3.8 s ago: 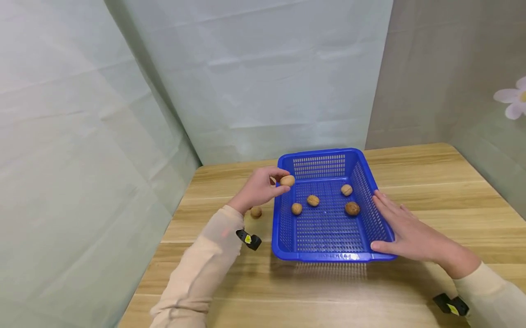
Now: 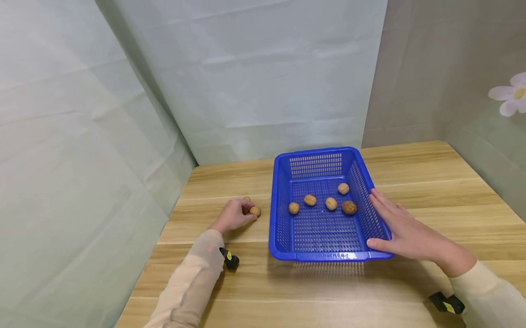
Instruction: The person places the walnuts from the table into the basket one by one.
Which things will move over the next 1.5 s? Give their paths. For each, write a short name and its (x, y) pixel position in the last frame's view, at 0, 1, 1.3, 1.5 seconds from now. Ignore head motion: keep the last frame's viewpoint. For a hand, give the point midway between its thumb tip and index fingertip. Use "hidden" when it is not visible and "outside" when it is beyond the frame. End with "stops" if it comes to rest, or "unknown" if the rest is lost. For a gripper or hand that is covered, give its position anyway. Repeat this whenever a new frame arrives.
golden brown walnut: (255, 211) (276, 187) (296, 173) (314, 166)
left hand: (247, 214) (268, 190) (289, 177) (304, 170)

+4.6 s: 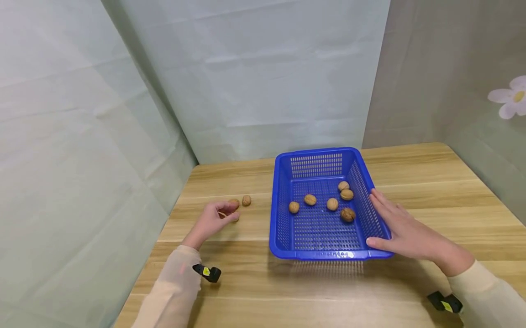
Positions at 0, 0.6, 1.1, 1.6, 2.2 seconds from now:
pale walnut: (235, 218) (233, 217) (234, 217) (243, 208) (285, 175)

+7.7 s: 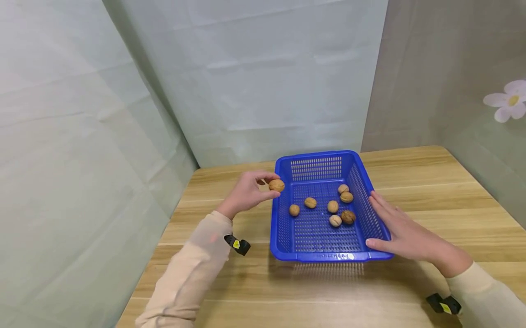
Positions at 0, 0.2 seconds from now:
large brown walnut: (277, 186) (293, 177)
left hand: (272, 187) (286, 181)

